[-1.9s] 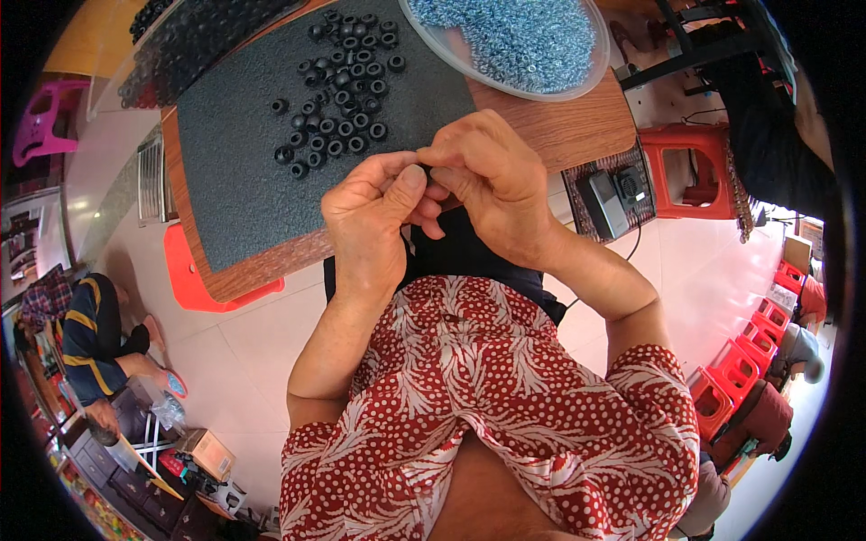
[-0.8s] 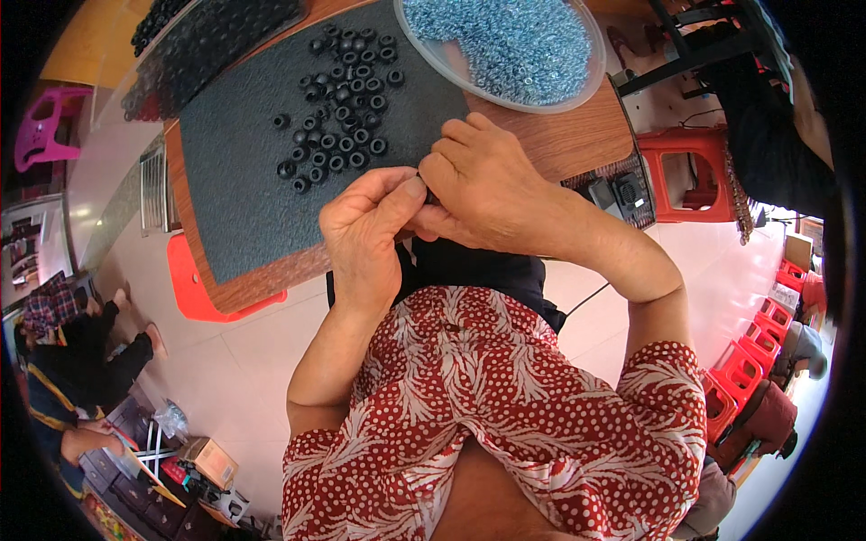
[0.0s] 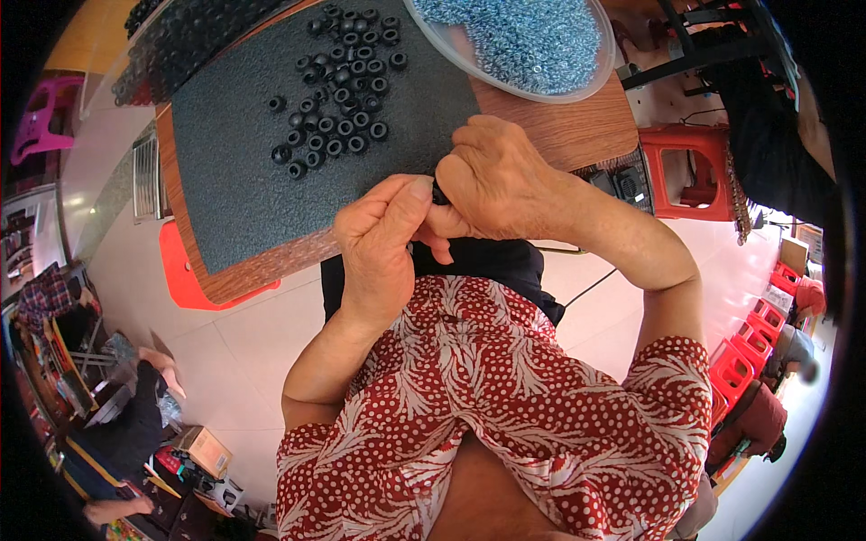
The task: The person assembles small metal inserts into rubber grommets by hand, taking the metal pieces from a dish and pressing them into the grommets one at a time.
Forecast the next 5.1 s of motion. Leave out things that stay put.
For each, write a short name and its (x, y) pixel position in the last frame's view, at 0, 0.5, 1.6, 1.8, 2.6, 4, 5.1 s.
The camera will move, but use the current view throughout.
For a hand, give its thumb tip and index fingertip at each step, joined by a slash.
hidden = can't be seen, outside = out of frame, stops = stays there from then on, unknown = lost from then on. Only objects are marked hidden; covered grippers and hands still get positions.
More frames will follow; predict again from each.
black rubber grommet: (438, 193) (428, 174) hidden hidden hidden hidden hidden
black rubber grommet: hidden hidden (236, 119) (270, 154) (406, 195) (402, 154) (406, 174)
small shiny blue insert: hidden hidden hidden hidden hidden (408, 152) (412, 172)
left hand: (417, 182)/(445, 193) (394, 174)/(420, 171) (232, 114)/(245, 100) (247, 147)/(274, 127) (398, 192)/(411, 170) (382, 149)/(398, 130) (390, 165)/(406, 154)
right hand: (438, 204)/(476, 189) (425, 180)/(465, 169) (486, 19)/(489, 12) (489, 45)/(488, 36) (478, 44)/(470, 35) (433, 163)/(436, 147) (433, 180)/(434, 156)

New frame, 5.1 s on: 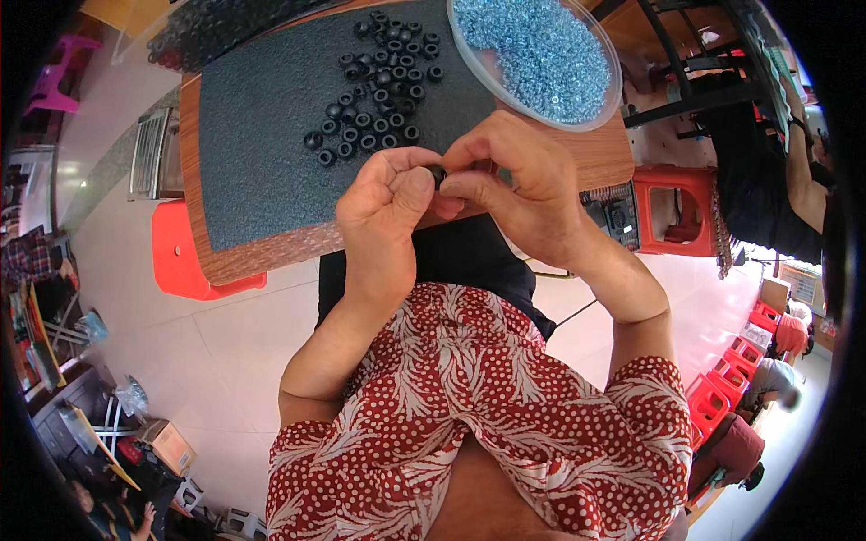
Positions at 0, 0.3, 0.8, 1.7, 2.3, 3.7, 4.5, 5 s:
black rubber grommet: (434, 176) (442, 184) (412, 188) (388, 174) (393, 152) (421, 166) stops
black rubber grommet ring: hidden hidden (384, 93) (376, 92) (410, 162) (429, 162) stops
small shiny blue insert: (441, 174) (431, 180) (417, 188) (392, 172) hidden hidden hidden hidden
left hand: (423, 165)/(434, 159) (434, 181)/(448, 165) (401, 188)/(418, 173) (376, 176)/(391, 162) (387, 153)/(386, 134) (416, 169)/(421, 150) stops
right hand: (458, 185)/(464, 162) (456, 188)/(473, 174) (399, 93)/(391, 82) (389, 98)/(387, 83) (427, 178)/(419, 154) (447, 153)/(442, 152) (444, 168)/(440, 154) (453, 175)/(442, 151)

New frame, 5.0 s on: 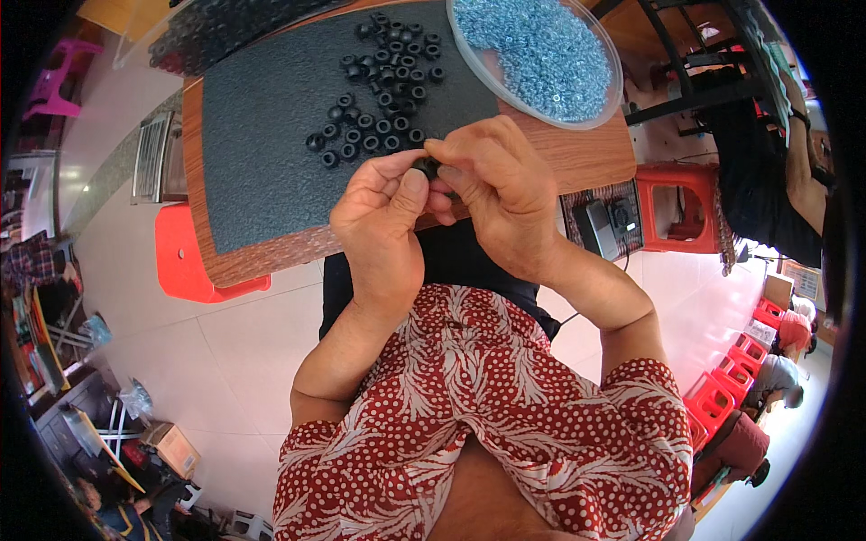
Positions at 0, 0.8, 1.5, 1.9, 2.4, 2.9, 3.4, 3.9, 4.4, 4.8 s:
black rubber grommet: (424, 169) (440, 174) (449, 186) (454, 198) (451, 198) (454, 185) (504, 1) hidden hidden hidden
black rubber grommet ring: (432, 165) hidden hidden hidden hidden (458, 185) (508, 3) hidden hidden hidden
black rubber grommet: hidden hidden hidden hidden hidden hidden hidden hidden (349, 104) (385, 113)
left hand: (415, 170)/(421, 154) (433, 165)/(446, 162) (434, 168)/(444, 164) (439, 179)/(454, 182) (433, 190)/(456, 199) (433, 181)/(458, 188) (330, 120)/(321, 113) (366, 105)/(356, 89) (352, 117)/(346, 79) (386, 134)/(381, 97)
right hand: (454, 176)/(443, 152) (461, 176)/(452, 154) (442, 198)/(468, 174) (452, 207)/(484, 190) (452, 212)/(487, 193) (456, 202)/(488, 186) (476, 20)/(515, 16) outside (414, 68)/(416, 55) (409, 119)/(403, 110)

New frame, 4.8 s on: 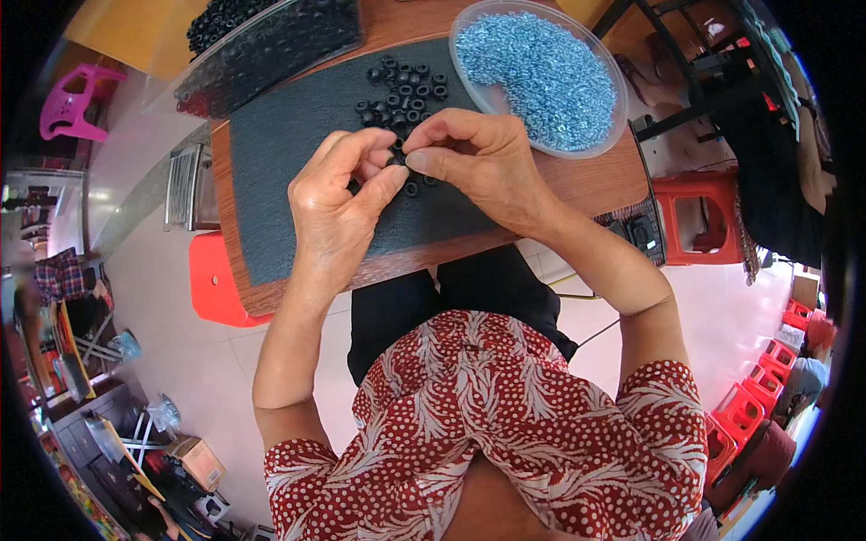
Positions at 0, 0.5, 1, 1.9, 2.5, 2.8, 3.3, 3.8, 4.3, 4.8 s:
black rubber grommet: (396, 157) (423, 166) (430, 167) (439, 171) (443, 182) (453, 186) (454, 189) (459, 192) (448, 189) (458, 199)
left hand: (399, 176)/(391, 142) (424, 176)/(425, 142) (430, 175)/(425, 153) (434, 180)/(444, 155) (453, 188)/(447, 168) (463, 193)/(459, 171) (461, 197)/(454, 175) (456, 191)/(458, 176) (430, 186)/(455, 181) (441, 193)/(465, 196)
right hand: (419, 161)/(413, 153) (442, 171)/(438, 154) (453, 167)/(449, 153) (460, 167)/(458, 160) (463, 187)/(467, 172) (470, 192)/(475, 177) (472, 201)/(475, 180) (480, 204)/(487, 182) (470, 252)/(459, 233) (515, 91)/(514, 86)

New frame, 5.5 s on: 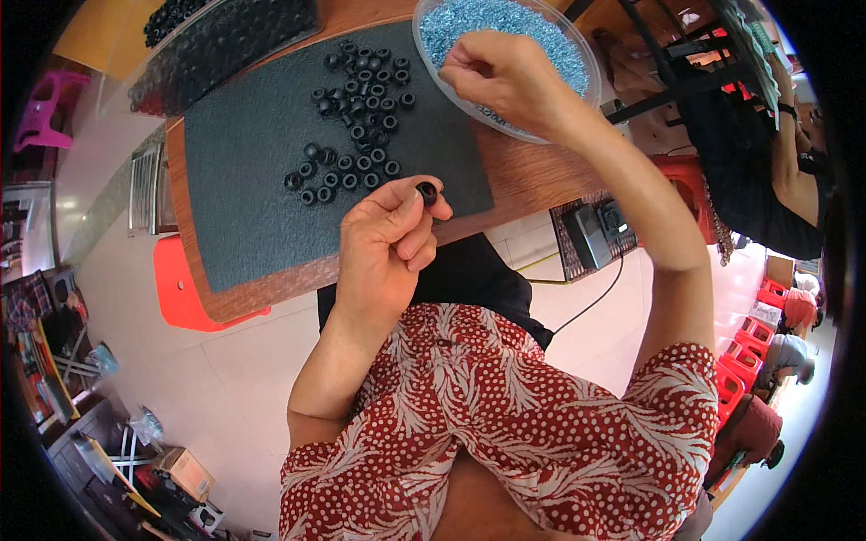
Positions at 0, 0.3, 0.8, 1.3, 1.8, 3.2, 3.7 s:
black rubber grommet: (426, 193) (428, 185) (433, 196) (398, 167) (409, 168) (429, 198) (431, 199)
black rubber grommet ring: hidden hidden hidden (399, 204) hidden (446, 187) (447, 195)
small shiny blue insert: (442, 70) (429, 166) (413, 164) (399, 163) (411, 164) (433, 197) (435, 198)
left hand: (412, 190)/(433, 183) (413, 187)/(428, 174) (421, 193)/(431, 181) (376, 168)/(404, 158) (391, 172)/(418, 154) (417, 203)/(429, 181) (418, 204)/(430, 183)
right hand: (457, 80)/(458, 79) (446, 170)/(443, 169) (446, 182)/(445, 176) (452, 203)/(451, 185) (419, 212)/(422, 200) (459, 185)/(448, 164) (461, 190)/(451, 171)

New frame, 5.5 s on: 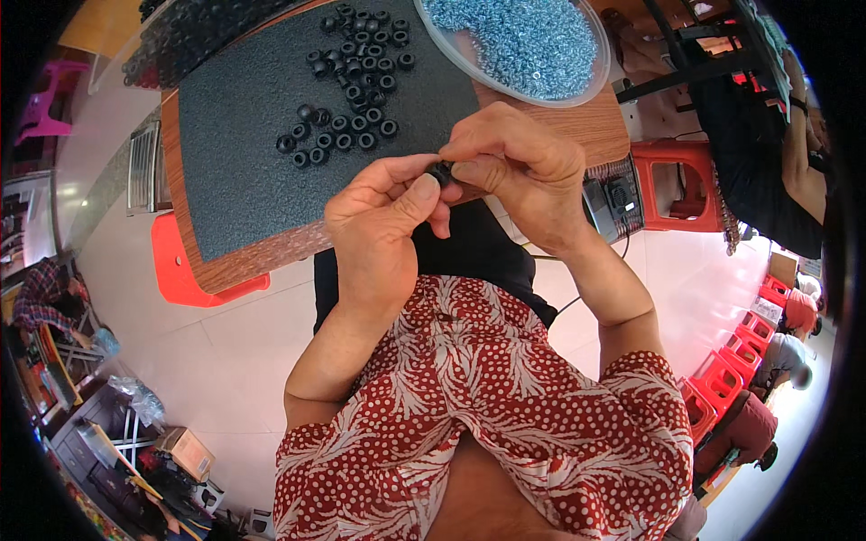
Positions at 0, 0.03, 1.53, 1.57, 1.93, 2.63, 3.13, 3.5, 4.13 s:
black rubber grommet: (438, 174) (439, 175) (448, 188) (448, 188) (438, 184) (449, 177) (449, 183) (438, 173) (461, 57)
black rubber grommet ring: (447, 169) (447, 169) (451, 184) (451, 184) (441, 183) (451, 177) (450, 183) (442, 172) (464, 57)
left hand: (428, 175)/(438, 159) (428, 175)/(439, 159) (434, 171)/(446, 167) (433, 172)/(445, 167) (422, 166)/(436, 164) (425, 170)/(447, 172) (428, 177)/(449, 174) (416, 166)/(438, 168) (291, 162)/(290, 148)
right hand: (462, 165)/(452, 155) (461, 165)/(452, 156) (460, 183)/(458, 168) (459, 184)/(456, 168) (442, 200)/(452, 140) (446, 192)/(480, 174) (447, 203)/(480, 186) (439, 188)/(473, 167) (450, 78)/(474, 56)

